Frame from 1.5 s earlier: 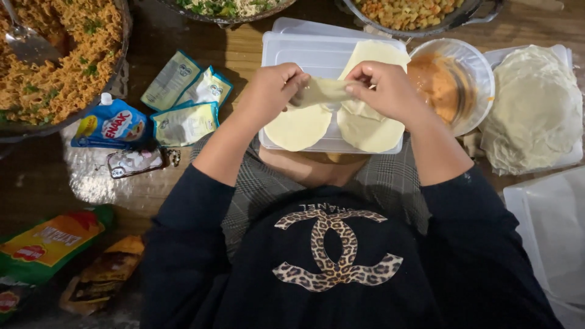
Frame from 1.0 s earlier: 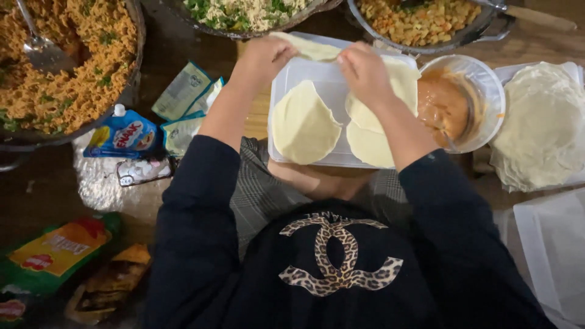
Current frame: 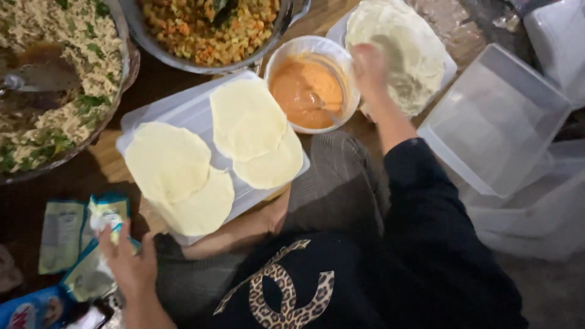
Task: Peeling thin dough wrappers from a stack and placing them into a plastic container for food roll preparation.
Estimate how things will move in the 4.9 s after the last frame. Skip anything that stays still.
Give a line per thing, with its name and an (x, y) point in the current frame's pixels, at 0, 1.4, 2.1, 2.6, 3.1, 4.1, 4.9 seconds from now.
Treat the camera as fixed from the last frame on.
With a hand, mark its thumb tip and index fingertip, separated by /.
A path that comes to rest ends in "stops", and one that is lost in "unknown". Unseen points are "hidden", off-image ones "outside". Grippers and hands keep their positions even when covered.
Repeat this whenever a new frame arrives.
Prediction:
thin round dough wrapper: hidden (391, 51) (392, 69) (397, 79) (410, 93) (264, 179) (216, 143)
left hand: (147, 235)/(128, 223) (117, 232)/(119, 230) (117, 236)/(119, 233) (119, 233)/(121, 236) (115, 234)/(116, 235) (230, 214)/(225, 206) (179, 187)/(177, 190)
right hand: (355, 61)/(356, 49) (382, 22)/(382, 20) (393, 50)/(391, 49) (410, 78)/(405, 72) (439, 105)/(432, 101) (264, 200)/(253, 190) (232, 166)/(229, 161)

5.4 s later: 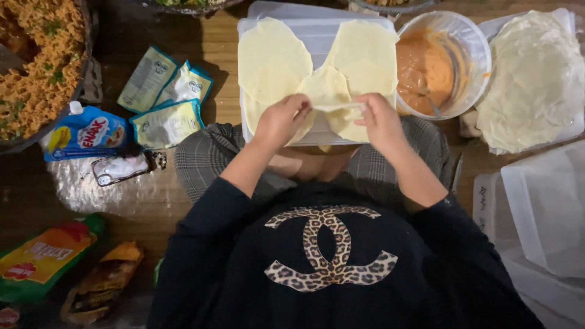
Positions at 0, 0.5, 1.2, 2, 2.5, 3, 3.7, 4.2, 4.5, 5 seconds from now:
thin round dough wrapper: (327, 91) (349, 100) (322, 104) (325, 108) stops
thin round dough wrapper: hidden hidden hidden hidden hidden hidden (539, 59) (552, 64) (562, 57) (559, 83)
left hand: (308, 112)/(306, 104) (314, 72)/(316, 72) (301, 145)/(304, 132) (241, 114)/(241, 114) (235, 111)/(232, 108) (225, 115)/(224, 114) (227, 112)/(228, 111) (232, 106)/(234, 107) (229, 109)/(229, 108) (228, 111)/(229, 111)
right hand: (366, 109)/(356, 101) (388, 72)/(373, 70) (338, 159)/(335, 139) outside outside outside outside outside (581, 72)/outside (555, 89)/(566, 64)

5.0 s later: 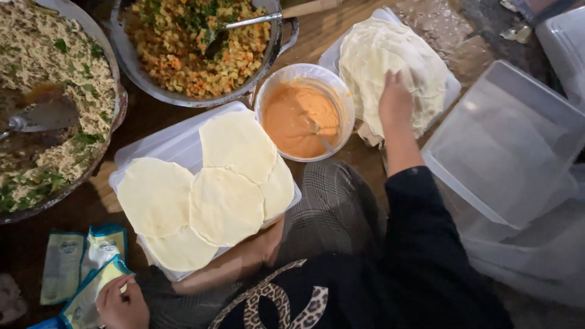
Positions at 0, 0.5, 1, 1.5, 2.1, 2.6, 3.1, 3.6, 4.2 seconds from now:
thin round dough wrapper: (154, 196) (154, 196) (154, 196) (154, 196) (154, 196) (154, 196) (154, 196) (140, 214) (106, 61)
thin round dough wrapper: (227, 207) (227, 207) (227, 207) (227, 207) (227, 207) (227, 207) (227, 207) (227, 232) (223, 83)
thin round dough wrapper: (402, 82) (384, 119) (249, 252) (206, 243) (188, 172) (196, 182) (196, 182) (187, 191) (176, 23)
translucent rectangular plastic lid: (205, 192) (205, 192) (205, 192) (205, 192) (205, 192) (205, 192) (213, 193) (207, 201) (191, 49)
left hand: (128, 279)/(129, 277) (133, 257)/(137, 249) (226, 264)/(223, 250) (153, 259)/(158, 254) (178, 216)/(177, 215) (169, 257)/(153, 244) (155, 269)/(155, 268) (122, 295)/(138, 294) (112, 144)/(119, 131)
right hand: (398, 94)/(393, 70) (383, 106)/(375, 100) (242, 258)/(240, 242) (200, 228)/(206, 233) (214, 191)/(217, 185) (270, 167)/(269, 160) (276, 176)/(284, 172) (270, 177)/(277, 174) (325, 135)/(297, 141)

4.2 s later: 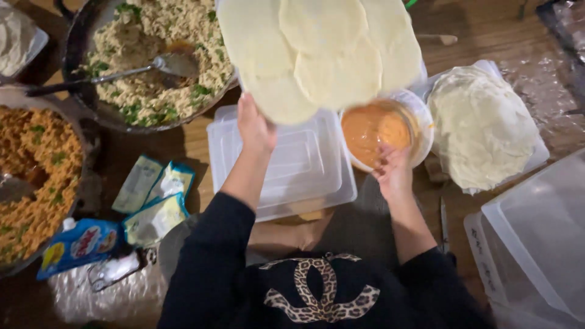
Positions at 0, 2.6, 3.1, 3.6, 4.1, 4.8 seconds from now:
thin round dough wrapper: (253, 35) (267, 19) (267, 19) (267, 19) hidden hidden
thin round dough wrapper: (338, 77) (337, 30) (337, 30) (337, 30) hidden hidden
thin round dough wrapper: (323, 20) (304, 6) (304, 6) (304, 6) hidden hidden
thin round dough wrapper: hidden (491, 107) (506, 106) (515, 134) (368, 182) (305, 203)
translucent rectangular plastic lid: (320, 44) (306, 34) stops
left hand: (245, 93)/(253, 86) (203, 207)/(201, 206) (207, 203)/(209, 203) (219, 204)/(217, 195) (332, 175)/(340, 149) (289, 197)/(290, 196)
right hand: (411, 146)/(381, 145) (512, 92)/(523, 93) (531, 92)/(544, 106) (538, 127)/(546, 133) (404, 165)/(402, 162) (330, 199)/(334, 187)

